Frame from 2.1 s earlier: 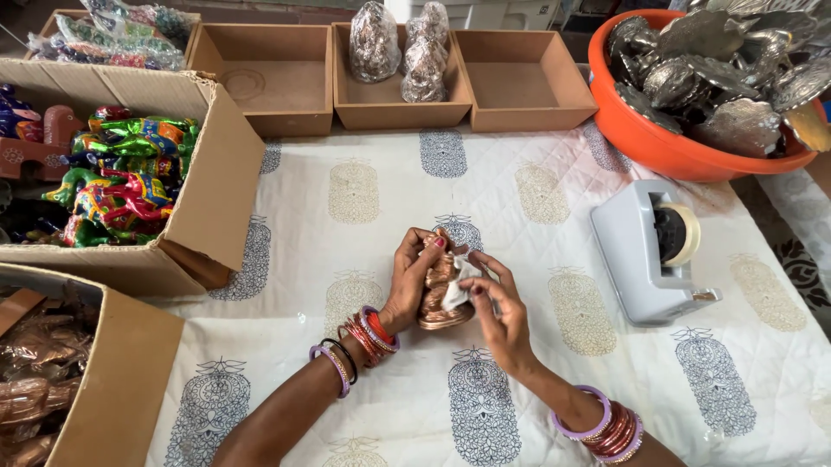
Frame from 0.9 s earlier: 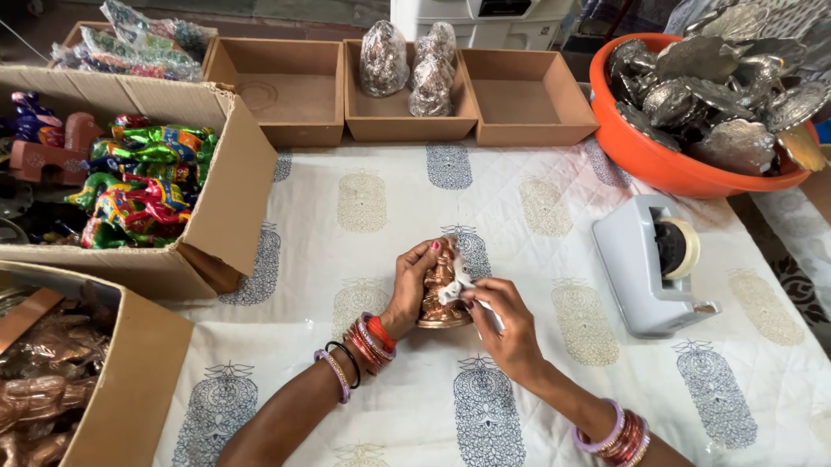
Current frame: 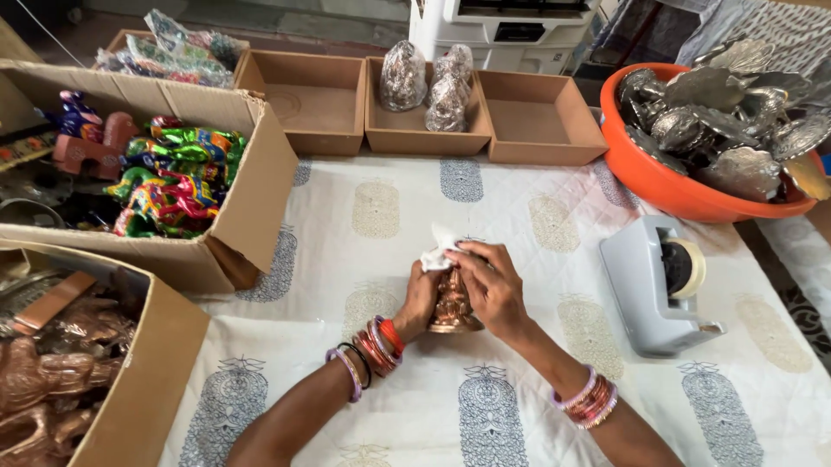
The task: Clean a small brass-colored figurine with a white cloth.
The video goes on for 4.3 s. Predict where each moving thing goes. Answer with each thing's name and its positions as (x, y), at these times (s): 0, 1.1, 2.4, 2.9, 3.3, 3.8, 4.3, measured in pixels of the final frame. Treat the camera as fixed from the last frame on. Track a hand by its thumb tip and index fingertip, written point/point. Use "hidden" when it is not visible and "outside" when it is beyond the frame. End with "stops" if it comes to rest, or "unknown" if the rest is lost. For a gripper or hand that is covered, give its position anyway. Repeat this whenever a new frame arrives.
copper-colored figurine: (452, 296) (452, 294) (457, 293) (454, 274) stops
white cloth: (441, 252) (462, 271) (475, 256) (463, 276) (468, 293) (455, 296) (457, 283)
left hand: (444, 256)/(458, 256) (445, 254)/(462, 253) (459, 258)/(467, 247) (442, 240)/(460, 229) (430, 237)/(451, 229) (439, 244)/(450, 234) (427, 247)/(452, 236)
right hand: (462, 272)/(450, 259) (475, 278)/(470, 269) (484, 262)/(482, 253) (480, 280)/(474, 272) (485, 302)/(476, 296) (477, 314)/(457, 308) (463, 309)/(447, 301)

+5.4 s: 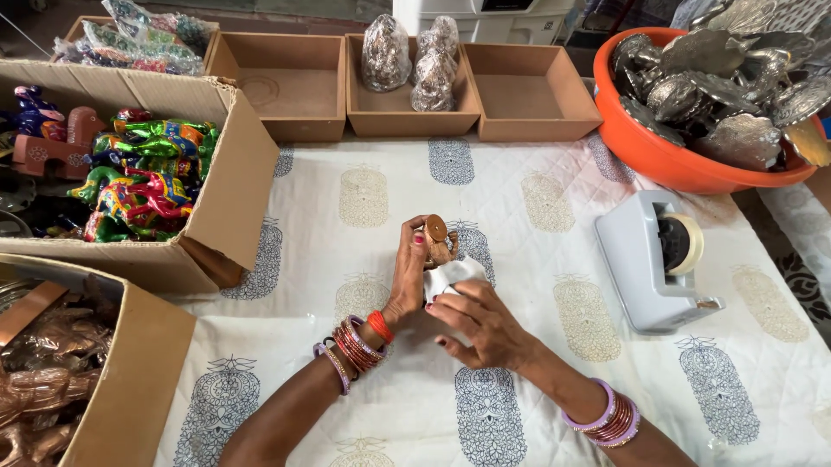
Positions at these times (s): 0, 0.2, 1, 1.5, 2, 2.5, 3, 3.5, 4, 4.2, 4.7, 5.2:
copper-colored figurine: (440, 261) (442, 270) (441, 268) (449, 271) (457, 271) (452, 271) (439, 265) (435, 266) (439, 270) (439, 268) (443, 273) (451, 279)
white cloth: (452, 276) (459, 280) (460, 279) (483, 273) (492, 271) (474, 277) (443, 291) (455, 284) (464, 282) (439, 296) (466, 283) (477, 301)
left hand: (421, 235)/(429, 219) (445, 243)/(430, 223) (426, 237)/(423, 228) (428, 238)/(433, 231) (438, 243)/(441, 235) (434, 241)/(438, 236) (420, 235)/(425, 233) (407, 237)/(416, 236) (411, 241)/(417, 239) (414, 241)/(420, 241) (419, 239)/(419, 242) (466, 273)/(445, 254)
right hand: (443, 330)/(438, 306) (469, 287)/(462, 280) (467, 294)/(461, 287) (481, 275)/(479, 262) (483, 270)/(479, 264) (477, 277)/(479, 265) (454, 309)/(455, 297) (473, 293)/(473, 284) (477, 286)/(476, 279) (452, 318)/(453, 307) (475, 289)/(474, 280) (475, 289)/(476, 277)

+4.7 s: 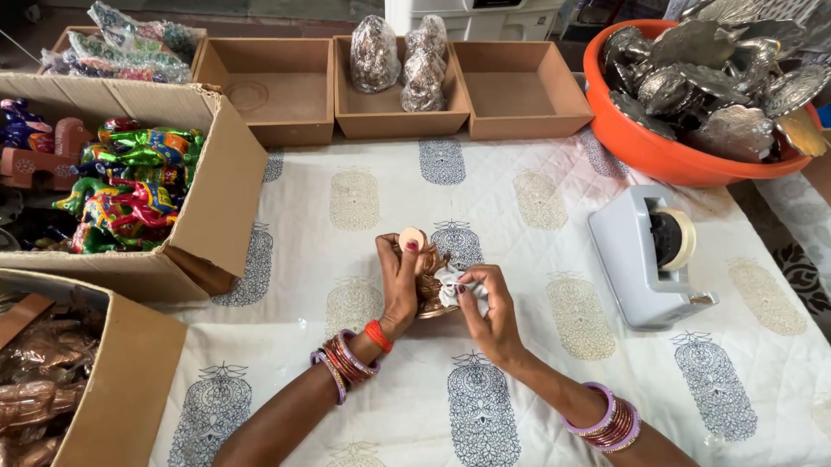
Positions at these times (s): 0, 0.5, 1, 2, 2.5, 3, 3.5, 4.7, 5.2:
copper-colored figurine: (430, 276) (437, 283) (429, 283) (446, 301) (438, 285) (442, 293) (438, 291) (427, 273) (427, 275)
white cloth: (453, 285) (464, 303) (451, 296) (465, 274) (459, 293) (455, 287) (459, 269) (437, 290) (451, 280)
left hand: (404, 242)/(406, 245) (452, 276)/(431, 257) (433, 265)/(428, 247) (434, 254)/(448, 239) (418, 243)/(439, 236) (424, 246)/(445, 240) (428, 247)/(453, 243) (400, 233)/(424, 234) (393, 234)/(417, 233)
right hand: (462, 291)/(461, 282) (462, 291)/(463, 279) (454, 299)/(454, 287) (466, 281)/(472, 263) (465, 303)/(462, 281) (465, 299)/(465, 280) (469, 275)/(465, 262) (457, 304)/(449, 292) (461, 291)/(456, 282)

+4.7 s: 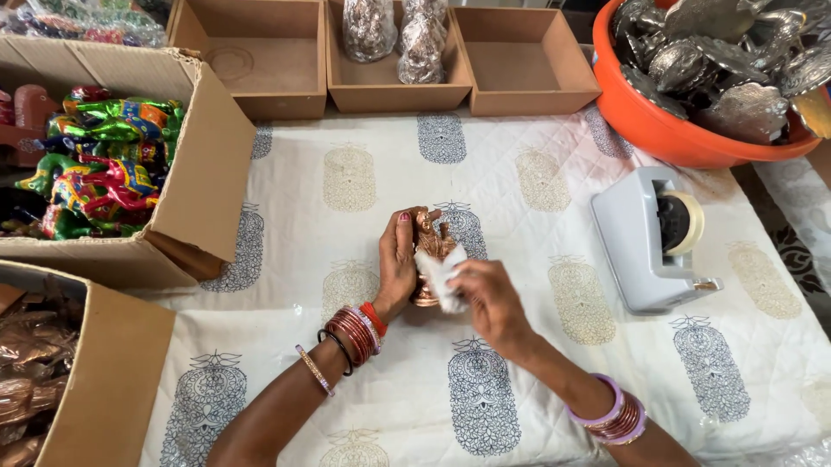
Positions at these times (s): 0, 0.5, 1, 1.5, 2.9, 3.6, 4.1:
copper-colored figurine: (432, 258) (432, 261) (444, 269) (448, 272) (420, 310) (416, 300) (415, 281)
white cloth: (443, 276) (456, 266) (460, 274) (466, 270) (459, 320) (446, 292) (439, 289)
left hand: (405, 216)/(429, 217) (397, 217)/(421, 216) (419, 229)/(438, 220) (421, 232)/(438, 225) (397, 256)/(422, 261) (385, 251)/(407, 252) (387, 241)/(406, 247)
right hand: (463, 290)/(456, 278) (467, 277)/(463, 268) (470, 277)/(462, 271) (479, 276)/(471, 267) (473, 329)/(465, 317) (463, 308)/(450, 292) (457, 313)/(441, 306)

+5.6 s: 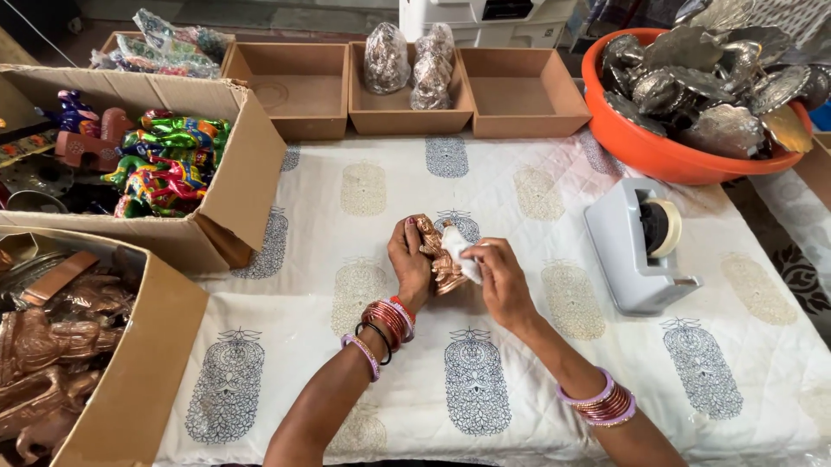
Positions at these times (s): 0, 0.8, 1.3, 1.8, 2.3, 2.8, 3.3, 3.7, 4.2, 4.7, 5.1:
white cloth: (458, 252) (434, 272) (470, 256) (474, 276) (468, 279) (470, 248) (474, 264) (478, 262) (446, 277) (446, 269) (485, 269)
left hand: (410, 221)/(426, 226) (410, 221)/(426, 227) (415, 221)/(430, 223) (418, 224)/(431, 220) (416, 222)/(429, 220) (400, 218)/(417, 214) (444, 232)/(427, 208) (451, 238)/(436, 214) (437, 232)/(422, 212) (433, 228)/(421, 212) (451, 232)/(439, 212)
right hand: (471, 270)/(461, 262) (453, 294)/(441, 284) (486, 263)/(472, 255) (479, 270)/(469, 267) (477, 275)/(468, 274) (469, 278)/(467, 274) (477, 265)/(472, 264) (479, 262)/(476, 255) (467, 282)/(464, 279) (462, 284)/(461, 281) (480, 274)/(471, 264)

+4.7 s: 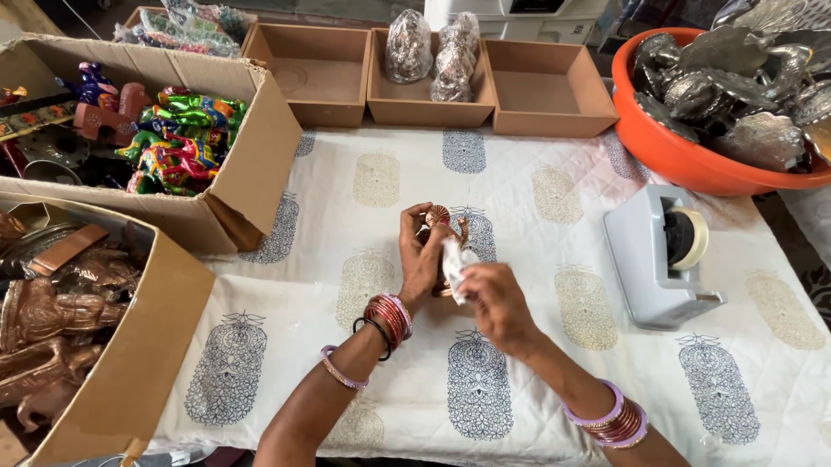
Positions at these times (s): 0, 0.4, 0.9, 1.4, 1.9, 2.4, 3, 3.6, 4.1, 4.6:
copper-colored figurine: (445, 252) (461, 262) (463, 263) (449, 253) (445, 255) (450, 260) (453, 265) (456, 268) (450, 259) (445, 251)
white cloth: (454, 266) (494, 268) (485, 271) (452, 265) (463, 263) (476, 275) (462, 270) (485, 266) (460, 256) (454, 269)
left hand: (444, 223)/(433, 206) (462, 228)/(452, 207) (459, 226)/(460, 209) (446, 216)/(450, 223) (439, 218)/(443, 207) (447, 223)/(452, 214) (448, 223)/(461, 219) (452, 227)/(463, 226) (449, 222)/(457, 224) (436, 217)/(440, 219)
right hand: (469, 282)/(469, 279) (489, 273)/(480, 262) (488, 266)/(484, 262) (458, 294)/(457, 288) (473, 289)/(470, 284) (477, 278)/(480, 263) (473, 281)/(467, 270) (487, 269)/(481, 256) (477, 284)/(464, 260) (478, 289)/(461, 277)

